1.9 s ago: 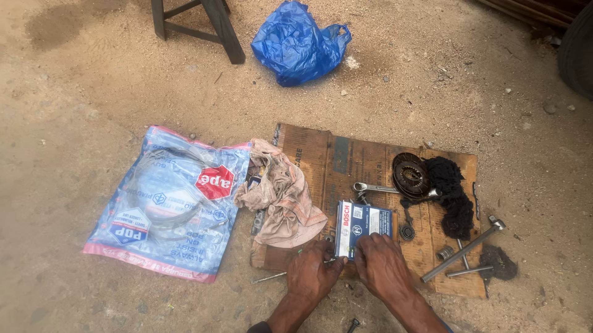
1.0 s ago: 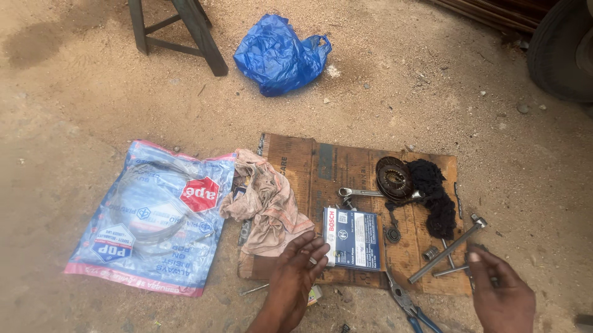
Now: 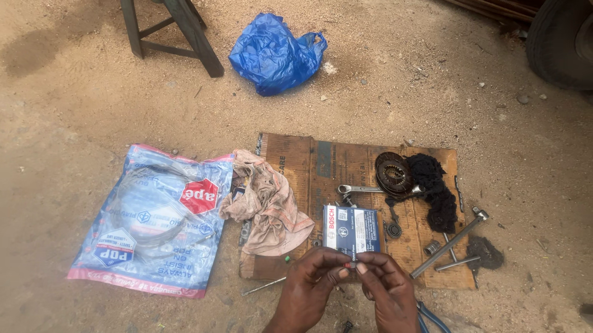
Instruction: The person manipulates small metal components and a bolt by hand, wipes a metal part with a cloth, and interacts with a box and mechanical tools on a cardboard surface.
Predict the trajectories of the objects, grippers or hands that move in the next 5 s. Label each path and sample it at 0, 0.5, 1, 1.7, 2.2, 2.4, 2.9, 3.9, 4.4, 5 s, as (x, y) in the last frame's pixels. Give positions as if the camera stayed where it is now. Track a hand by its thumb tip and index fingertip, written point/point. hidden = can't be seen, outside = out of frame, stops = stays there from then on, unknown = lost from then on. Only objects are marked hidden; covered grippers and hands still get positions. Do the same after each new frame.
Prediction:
left hand: (347, 272)/(349, 264) (340, 279)/(339, 271) (342, 283)/(339, 277) (343, 282)/(339, 277) (342, 281)/(343, 281) (342, 281)/(343, 281) (344, 286)/(342, 280) (310, 292)/(310, 290) (313, 283)/(310, 282) (326, 268)/(317, 253)
right hand: (362, 270)/(360, 260) (350, 285)/(349, 270) (351, 285)/(350, 273) (352, 283)/(350, 273) (354, 289)/(352, 278) (356, 292)/(354, 278) (360, 291)/(357, 278) (361, 253)/(358, 248) (361, 251)/(361, 254) (357, 245)/(359, 255)

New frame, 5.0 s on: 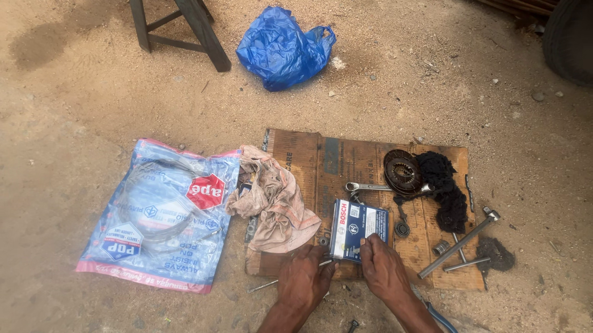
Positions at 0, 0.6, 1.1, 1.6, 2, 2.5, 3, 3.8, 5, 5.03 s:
green-handled screwdriver: (322, 264) (282, 282) (275, 293) (264, 302) stops
left hand: (334, 266)/(324, 251) (344, 242)/(334, 246) (339, 244)/(332, 251) stops
right hand: (365, 243)/(367, 254) (366, 244)/(372, 255) (363, 250)/(364, 251) (363, 250)/(364, 236) (363, 246)/(362, 243) (369, 244)/(363, 238) (369, 245)/(364, 241) (375, 249)/(374, 244) (364, 250)/(368, 254) (364, 251)/(368, 255)

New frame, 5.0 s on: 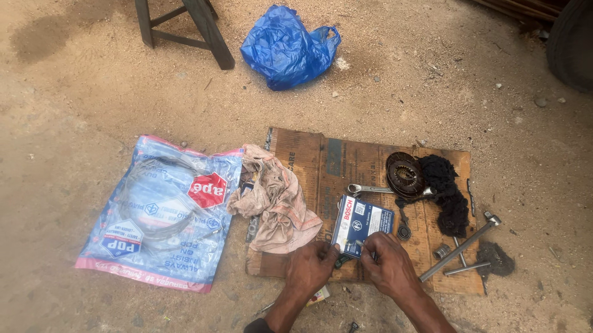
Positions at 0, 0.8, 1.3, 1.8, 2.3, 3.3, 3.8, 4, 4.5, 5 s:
small metal pin: hidden (365, 246) hidden hidden hidden (424, 259) stops
dark metal bolt: hidden hidden hidden hidden hidden (391, 285) (384, 273) (382, 271) (393, 280) (384, 278)
small silver nut: hidden hidden hidden hidden hidden (399, 303) (368, 299) (367, 298) stops
small metal washer: hidden hidden hidden hidden hidden (325, 244) (294, 246) (286, 243) hidden hidden
left hand: (337, 248)/(330, 256) (337, 247)/(330, 258) (338, 248)/(330, 256) (338, 248)/(332, 257) (337, 247)/(330, 257) (325, 251)/(323, 240) (295, 253)/(298, 239) (279, 244)/(286, 236) (370, 308)/(359, 287) (363, 301)/(359, 291)
right hand: (365, 253)/(369, 256) (372, 253)/(369, 251) (365, 254)/(366, 251) (362, 248)/(364, 245) (394, 245)/(392, 246) (404, 289)/(398, 272) (395, 273)/(380, 260) (394, 272)/(379, 258) (402, 276)/(384, 259) (400, 273)/(380, 266)

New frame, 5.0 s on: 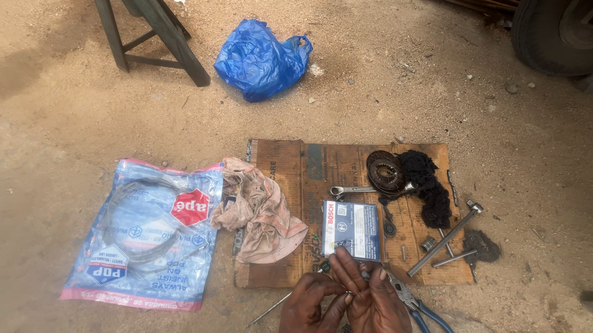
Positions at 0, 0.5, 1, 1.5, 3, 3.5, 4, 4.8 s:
dark metal bolt: (367, 275) (357, 270) (343, 281) (344, 289) (331, 289) (324, 288) (324, 278) (325, 291)
small silver nut: (349, 294) (322, 275) (329, 291) (331, 287) (340, 292) (340, 289) (340, 286) (337, 292)
left hand: (347, 300)/(342, 291) (320, 277)/(318, 272) (326, 293)/(325, 290) (325, 291)/(325, 287) (333, 302)/(333, 287) (329, 305)/(329, 275) (300, 273)/(314, 262) (315, 295)/(319, 290)
right hand: (382, 269)/(362, 264) (372, 277)/(363, 272) (344, 287)/(335, 272) (340, 293)/(337, 281) (343, 295)/(338, 282) (348, 289)/(338, 281) (345, 298)/(344, 280) (349, 306)/(342, 294)

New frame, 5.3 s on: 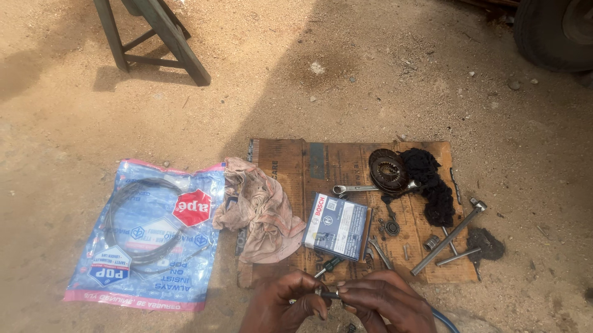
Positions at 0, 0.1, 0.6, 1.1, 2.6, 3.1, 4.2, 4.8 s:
dark metal bolt: (328, 294) (328, 295) (336, 282) (336, 285) (333, 276) (335, 283) (332, 280) (334, 278)
small silver nut: (338, 293) (338, 294) (347, 287) (345, 288) (341, 276) (343, 287) (340, 283) (342, 279)
left hand: (324, 300)/(321, 300) (326, 303)/(320, 299) (322, 290)/(327, 271) (326, 289)/(326, 272) (323, 284)/(325, 266) (329, 287)/(332, 272) (321, 284)/(325, 270) (325, 285)/(327, 269)
right hand: (349, 307)/(344, 296) (351, 307)/(345, 296) (353, 297)/(350, 286) (349, 291)/(347, 284) (356, 272)/(340, 274) (360, 268)/(337, 285) (352, 268)/(343, 288) (352, 276)/(343, 277)

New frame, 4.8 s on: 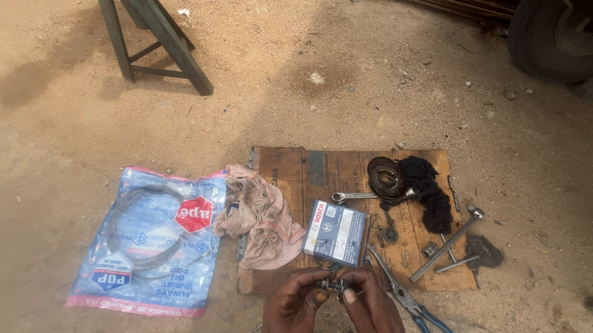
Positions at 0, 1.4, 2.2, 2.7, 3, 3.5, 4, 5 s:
dark metal bolt: (334, 285) (336, 290) (337, 291) (335, 291) (336, 293) (337, 297) (337, 294) (339, 292)
small silver nut: (342, 286) (345, 292) (342, 292) (340, 292) (340, 294) (342, 298) (342, 295) (346, 292)
left hand: (325, 292)/(327, 276) (328, 296)/(330, 281) (329, 298)/(332, 284) (329, 297)/(330, 283) (331, 301)/(332, 286) (333, 303)/(333, 287) (335, 303)/(333, 288) (330, 299)/(331, 287)

